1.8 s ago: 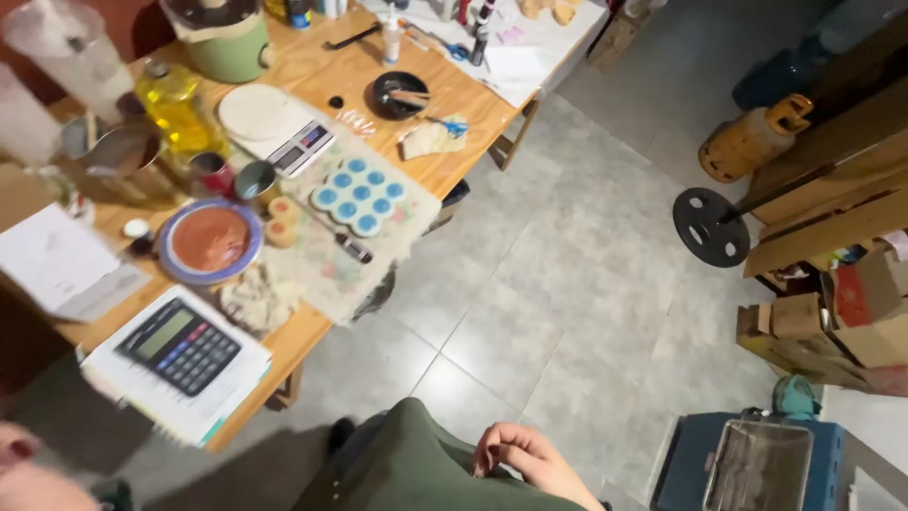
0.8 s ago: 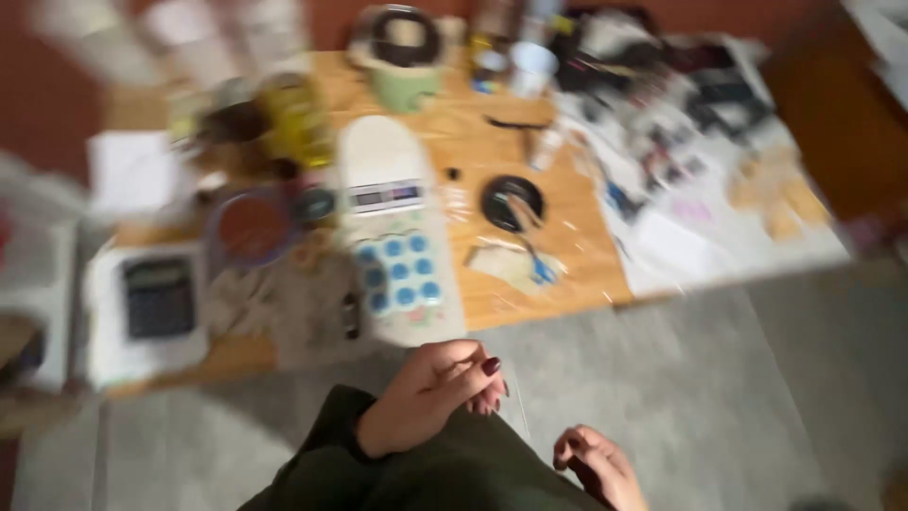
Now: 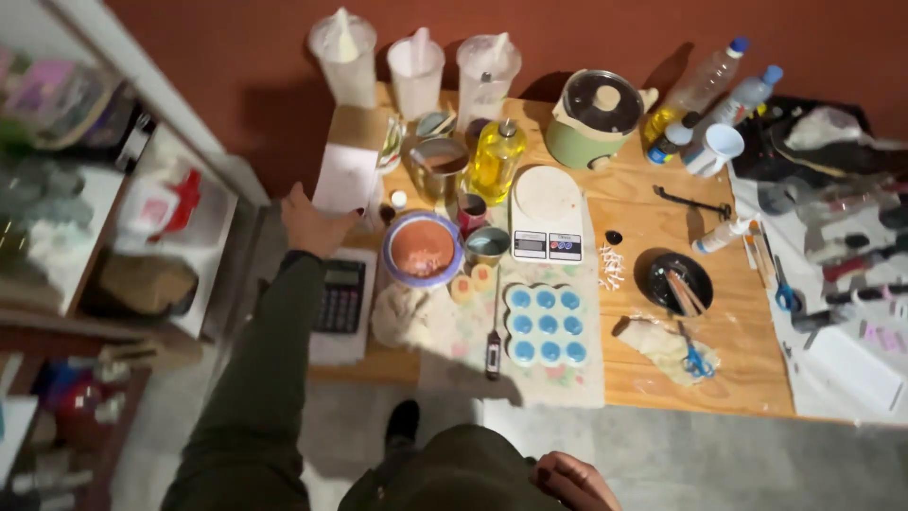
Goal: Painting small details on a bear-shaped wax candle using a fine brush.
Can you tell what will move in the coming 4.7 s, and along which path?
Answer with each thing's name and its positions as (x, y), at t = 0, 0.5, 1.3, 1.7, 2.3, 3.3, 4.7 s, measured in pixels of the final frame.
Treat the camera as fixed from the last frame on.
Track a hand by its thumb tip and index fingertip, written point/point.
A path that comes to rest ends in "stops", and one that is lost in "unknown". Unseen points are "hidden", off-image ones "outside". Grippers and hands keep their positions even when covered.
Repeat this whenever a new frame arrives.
cardboard box with wax bears: (348, 168) (357, 157) (310, 176) (603, 303) (863, 321) (808, 275) (857, 286)
left hand: (357, 212)/(302, 178) (379, 202)/(314, 156) (307, 216)/(275, 198) (596, 365)/(562, 269) (853, 372)/(816, 279) (823, 300)/(785, 280) (841, 351)/(815, 300)
right hand: (545, 471)/(541, 481) (498, 491)/(491, 502) outside outside outside (831, 320)/(810, 287) (872, 349)/(862, 314)

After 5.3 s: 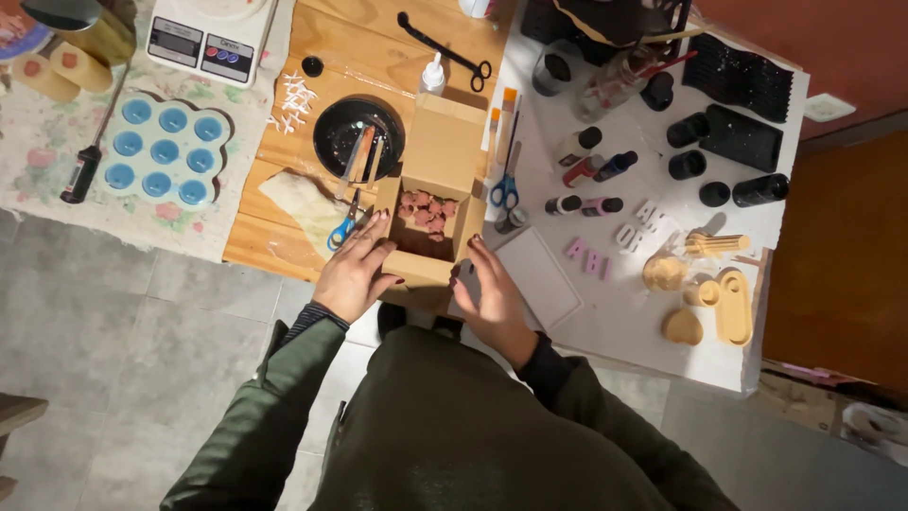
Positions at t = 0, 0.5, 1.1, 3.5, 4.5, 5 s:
cardboard box with wax bears: (428, 221) (425, 223) (423, 241) stops
left hand: (396, 278)/(391, 244) (395, 277)/(389, 247) (268, 208)/(252, 186) outside (423, 376)/(435, 369) (433, 373)/(439, 364)
right hand: (455, 283)/(469, 246) (454, 250)/(459, 234) (436, 326)/(434, 307) outside outside outside

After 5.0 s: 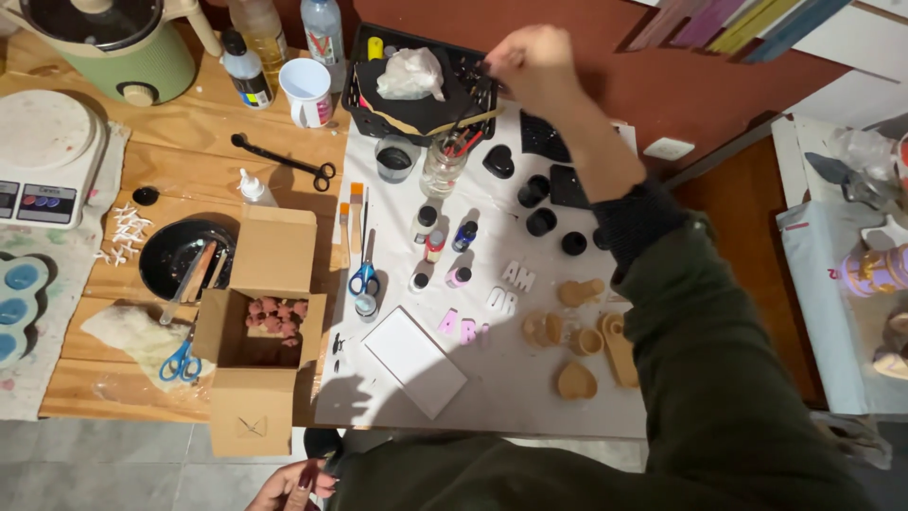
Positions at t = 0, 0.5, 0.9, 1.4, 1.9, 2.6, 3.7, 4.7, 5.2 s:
fine dark paintbrush: hidden hidden hidden hidden (481, 95) (486, 74) hidden (79, 312) (78, 320)
cream wiping cloth: (139, 338) (139, 338) (139, 338) (139, 338) (139, 338) (139, 338) (139, 338) (139, 338) (178, 343)
left hand: (306, 475)/(318, 462) (300, 483)/(310, 468) (303, 484)/(309, 466) (300, 487)/(307, 471) (302, 487)/(308, 470) (301, 496)/(307, 478) (63, 445)/(78, 432) (103, 335)/(100, 326) (120, 329)/(119, 336)
right hand: (498, 58)/(494, 57) (447, 143)/(441, 136) (452, 127)/(446, 128) (445, 149)/(443, 144) (509, 64)/(494, 45) (516, 43)/(519, 41) unknown

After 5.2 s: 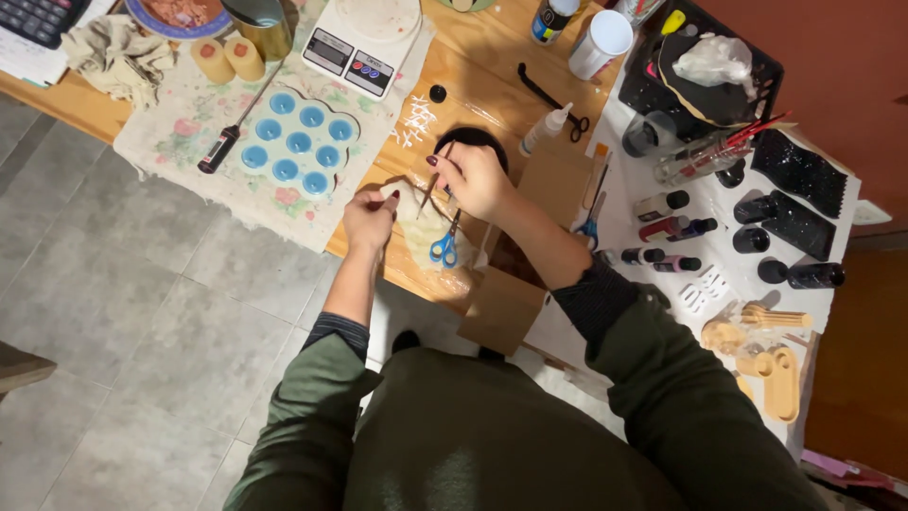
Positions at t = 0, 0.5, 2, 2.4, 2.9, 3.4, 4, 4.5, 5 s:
fine dark paintbrush: (433, 182) (431, 175) (447, 157) (450, 157) (463, 145) (547, 184) (650, 367) (887, 477) (662, 421)
cream wiping cloth: (421, 224) (419, 223) (429, 224) (429, 223) (424, 224) (450, 241) stops
left hand: (394, 196)/(387, 201) (392, 200)/(390, 203) (432, 222)/(424, 208) (432, 223)/(422, 208) (426, 223)/(414, 205) (469, 256)/(452, 226) (541, 351)/(543, 348) (669, 420)/(663, 416) (646, 403)/(651, 396)
right hand: (434, 159)/(438, 170) (433, 155)/(434, 165) (442, 158)/(442, 163) (441, 164)/(441, 163) (459, 150)/(460, 150) (554, 171)/(551, 173) (673, 374)/(670, 367) (887, 467)/(872, 464) (673, 415)/(682, 389)

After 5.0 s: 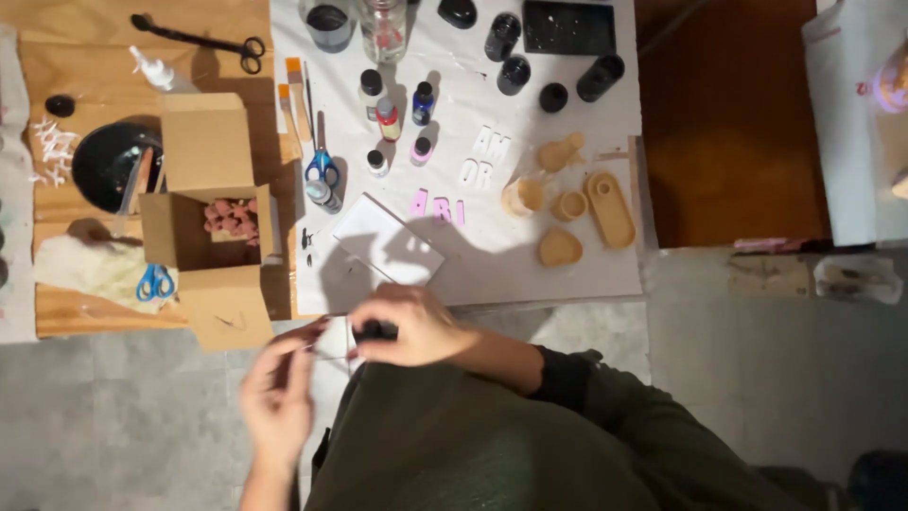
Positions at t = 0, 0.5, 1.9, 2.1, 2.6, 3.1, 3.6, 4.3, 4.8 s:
fine dark paintbrush: (338, 356) (177, 367) hidden hidden outside outside outside (590, 65) (486, 217)
white rectangular tray: (387, 243) (387, 243) (686, 146) (684, 121) (685, 109) (661, 64) (642, 54) (616, 93) (616, 93)
tall black candle holder: (600, 78) (600, 78) (600, 78) (600, 78) (610, 50) (582, 46) (598, 32) (576, 51) (576, 51)
left hand: (304, 350)/(309, 340) (174, 358)/(195, 344) (440, 224)/(427, 210) (574, 111)/(553, 98) (651, 46)/(653, 6) (626, 25)/outside (651, 12)/outside (642, 154)/(651, 140) (437, 303)/(427, 320)
right hand: (360, 341)/(359, 311) (395, 282)/(424, 229) (688, 164)/(744, 140) (694, 134)/(741, 109) (695, 124)/(744, 93) (672, 87)/(719, 36) (631, 73)/(690, 37) (587, 222)/(585, 199) (474, 258)/(465, 252)

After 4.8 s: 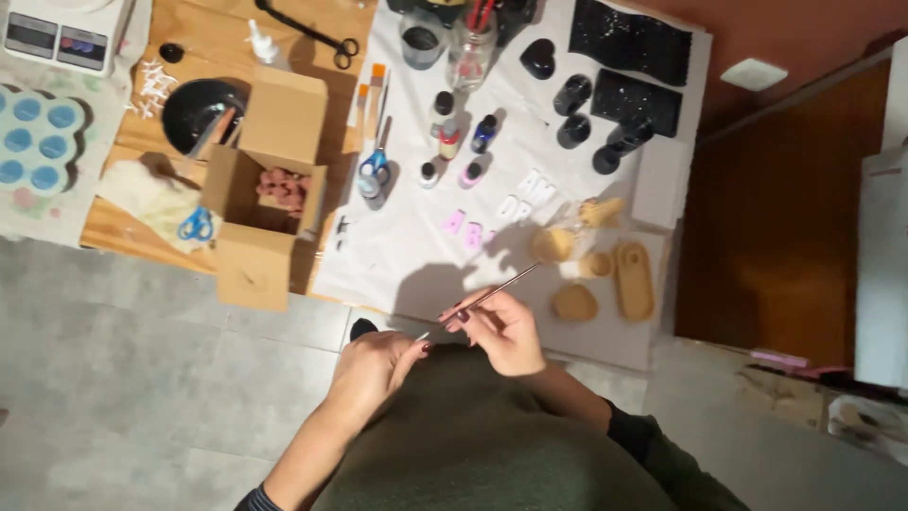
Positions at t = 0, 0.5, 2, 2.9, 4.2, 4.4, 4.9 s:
fine dark paintbrush: (482, 298) (411, 263) (336, 272) stops
small black paint bottle: (373, 186) (373, 186) (331, 327) (331, 275) (343, 216) stops
translucent paint bottle cap: (369, 185) (369, 185) (283, 329) (368, 253) (347, 268) stops
left hand: (424, 348)/(411, 360) (286, 349)/(290, 345) (308, 375)/(310, 366) (328, 295)/(321, 264) (232, 338)/(234, 349) (278, 355)/(253, 297) (151, 324)/(135, 311)
right hand: (469, 316)/(463, 308) (406, 274)/(415, 271) (272, 350)/(224, 323) (363, 279)/(352, 238) (353, 278)/(353, 274) (311, 285)/(284, 305) (259, 336)/(256, 346)

